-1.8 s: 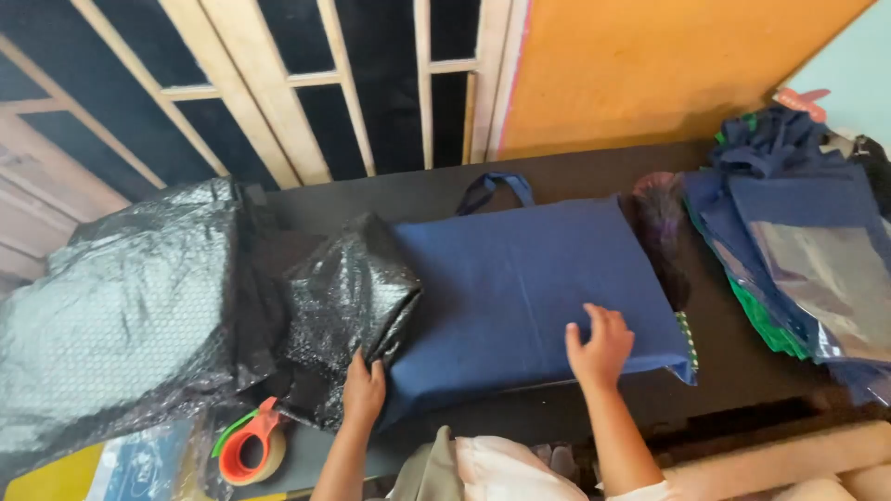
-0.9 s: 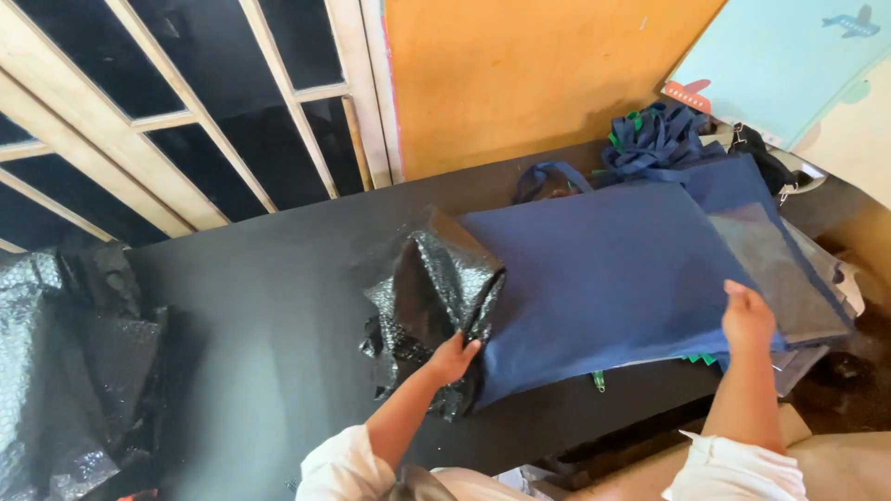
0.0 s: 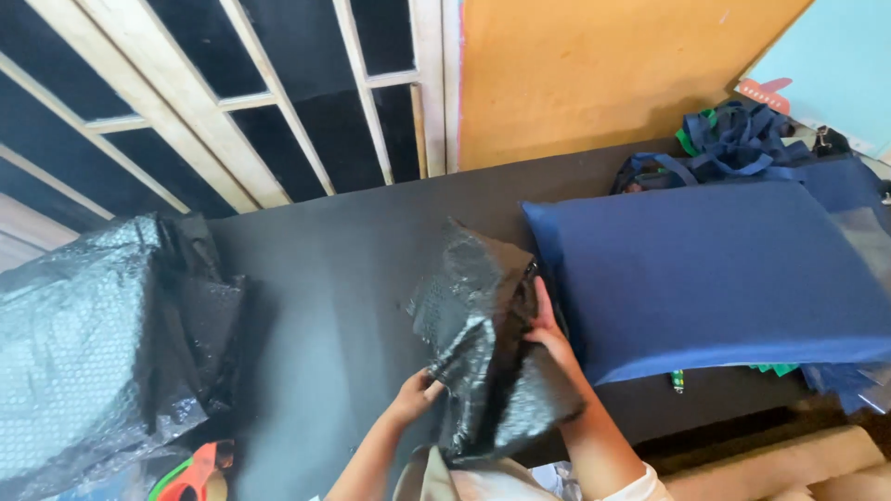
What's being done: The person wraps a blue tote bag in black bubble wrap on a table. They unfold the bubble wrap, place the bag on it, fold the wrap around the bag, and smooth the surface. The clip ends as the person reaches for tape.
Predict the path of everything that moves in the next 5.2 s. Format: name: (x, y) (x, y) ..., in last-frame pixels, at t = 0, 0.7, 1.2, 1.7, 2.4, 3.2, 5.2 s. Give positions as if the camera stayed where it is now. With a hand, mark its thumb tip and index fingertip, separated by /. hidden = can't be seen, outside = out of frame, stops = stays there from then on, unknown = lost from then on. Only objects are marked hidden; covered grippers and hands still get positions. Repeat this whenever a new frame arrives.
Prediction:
black bubble wrap sheet: (484, 341) (393, 392) (365, 358) (345, 376) (395, 365) (384, 350) (291, 425)
left hand: (450, 375)/(446, 365) (354, 420)/(349, 397) (325, 445)/(298, 383) (338, 436)/(308, 404) (297, 442)/(252, 429) (366, 371)/(361, 361) outside
right hand: (523, 334)/(535, 280) (480, 419)/(475, 390) (394, 324)/(423, 272) (375, 406)/(366, 397) (528, 339)/(523, 334) (476, 325)/(487, 303) (551, 332)/(603, 284)

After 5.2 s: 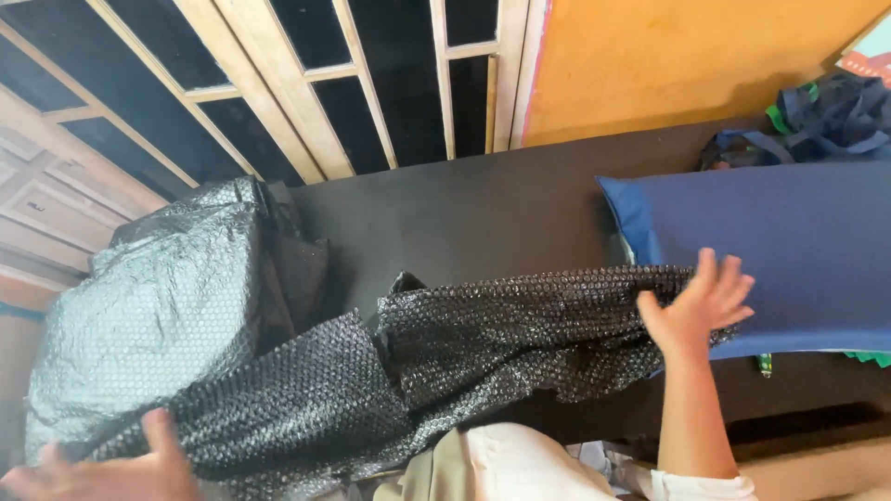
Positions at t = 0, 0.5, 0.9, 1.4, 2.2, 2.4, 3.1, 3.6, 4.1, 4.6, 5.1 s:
black bubble wrap sheet: (404, 369) (439, 371) (444, 367) (456, 361) (469, 346) (465, 338) (464, 344) (475, 343) stops
left hand: (152, 412)/(63, 458) (287, 406)/(291, 395) (290, 395)/(281, 368) (388, 435)/(402, 414) (441, 427)/(428, 391) (409, 406)/(421, 399) (438, 385)/(446, 355) (442, 387)/(445, 378) (457, 397)/(448, 367) (437, 377)/(428, 367) (446, 370)/(445, 371)
right hand: (647, 300)/(708, 253) (565, 286)/(564, 277) (579, 277)/(583, 263) (465, 371)/(453, 363) (445, 382)/(442, 383) (451, 378)/(451, 380) (463, 386)/(458, 383) (466, 389)/(464, 372) (465, 376)/(472, 364) (481, 366)/(483, 353) (465, 401)/(470, 386)

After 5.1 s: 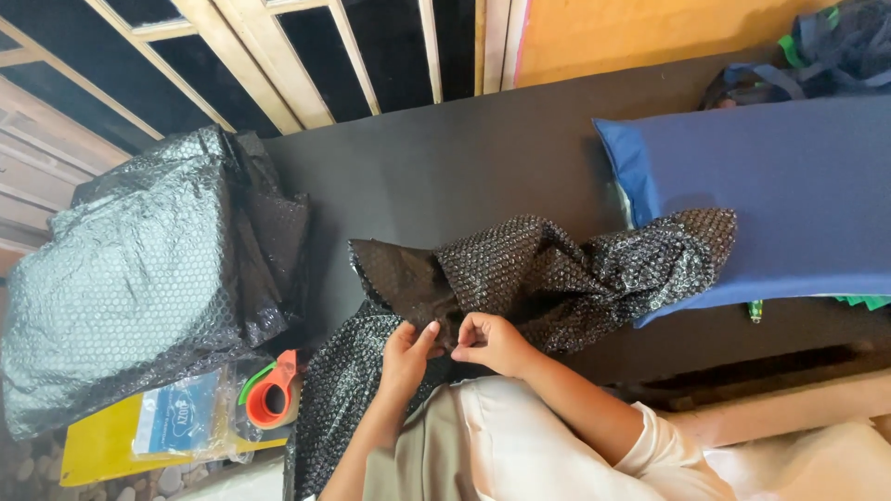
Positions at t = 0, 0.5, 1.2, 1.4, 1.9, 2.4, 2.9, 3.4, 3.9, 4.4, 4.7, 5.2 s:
left hand: (434, 325)/(433, 326) (434, 328)/(438, 328) (448, 334)/(447, 333) (446, 333)/(450, 323) (444, 333)/(446, 322) (436, 326)/(437, 312) (446, 333)/(448, 325) (429, 320)/(431, 310) (459, 339)/(437, 305) (469, 336)/(454, 313) (461, 332)/(456, 314) (448, 334)/(455, 326)
right hand: (453, 355)/(458, 339) (458, 336)/(455, 340) (457, 336)/(458, 334) (455, 335)/(458, 333) (455, 337)/(459, 334) (458, 338)/(455, 332) (461, 334)/(463, 333) (460, 332)/(455, 327) (458, 322)/(456, 322) (465, 305)/(461, 307) stops

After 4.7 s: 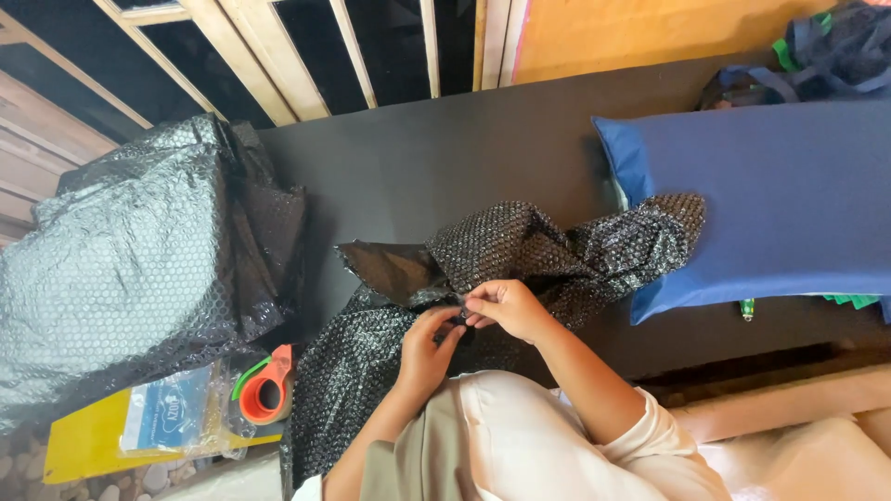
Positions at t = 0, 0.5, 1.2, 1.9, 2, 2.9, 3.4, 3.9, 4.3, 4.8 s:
black bubble wrap sheet: (462, 284) (458, 288) (451, 294) (444, 288) (445, 288) (447, 313) (450, 308) (444, 300) (447, 303) (452, 308)
left hand: (463, 327)/(458, 309) (449, 330)/(456, 321) (436, 335)/(445, 329) (442, 325)/(432, 334) (448, 329)/(434, 338) (427, 316)/(423, 314) (454, 329)/(438, 320) (456, 336)/(442, 328) (450, 328)/(444, 322) (435, 315)/(435, 326)
right hand: (466, 301)/(465, 302) (467, 306)/(465, 304) (459, 298)/(460, 299) (441, 322)/(446, 313) (453, 324)/(454, 317) (442, 281)/(437, 301) (450, 320)/(449, 316) (458, 323)/(455, 323) (464, 309)/(462, 307) (463, 299)/(460, 297)

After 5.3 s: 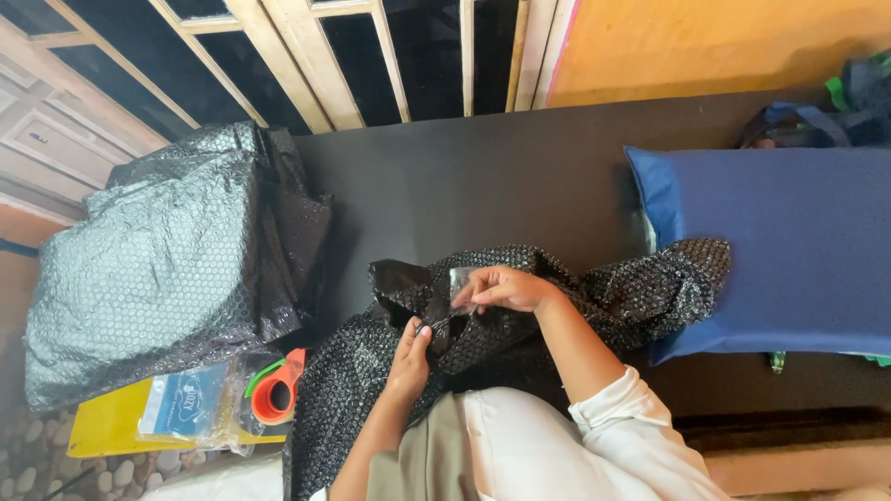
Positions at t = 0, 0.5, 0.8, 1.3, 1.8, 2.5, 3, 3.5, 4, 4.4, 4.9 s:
black bubble wrap sheet: (466, 327) (462, 313) (462, 313) (466, 314) (466, 314) (471, 317) (462, 303) (442, 267) (436, 261) (444, 252) (537, 252)
filled blue tote bag: (785, 250) (785, 250) (785, 250) (785, 250) (785, 250) (785, 250) (785, 250) (785, 250) (829, 251) (828, 256) (850, 263)
left hand: (423, 326)/(428, 336) (452, 329)/(442, 322) (419, 298)/(398, 285) (485, 360)/(482, 348) (489, 367)/(490, 358) (439, 327)/(401, 304) (383, 250)/(372, 224) (447, 347)/(440, 297) (455, 326)/(428, 304) (545, 311)/(532, 253) (659, 338)/(663, 299)
right hand: (472, 301)/(474, 300) (465, 313)/(467, 310) (506, 307)/(497, 274) (496, 351)/(489, 344) (491, 361)/(492, 341) (603, 404)/(599, 393) (690, 450)/(672, 437) (640, 291)/(679, 263) (631, 258)/(654, 258) (699, 240)/(705, 254) (723, 253)/(737, 271)

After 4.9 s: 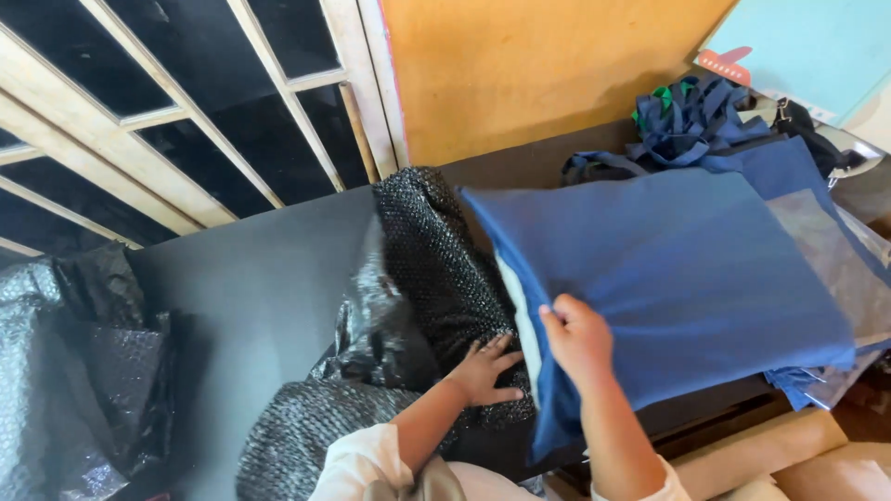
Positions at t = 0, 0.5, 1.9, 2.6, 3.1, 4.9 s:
black bubble wrap sheet: (404, 327) (372, 367) (258, 417) (234, 414) (244, 394) (276, 361)
filled blue tote bag: (661, 292) (646, 299) (573, 324) (573, 324) (573, 324) (657, 284)
left hand: (523, 397)/(525, 352) (288, 391)/(295, 389) outside (25, 419)/outside outside/(258, 441) (544, 330)/(533, 315)
right hand: (543, 311)/(559, 326) (511, 326)/(524, 338) (451, 380)/(478, 359) (406, 395)/(429, 346) (397, 413)/(418, 376) unknown

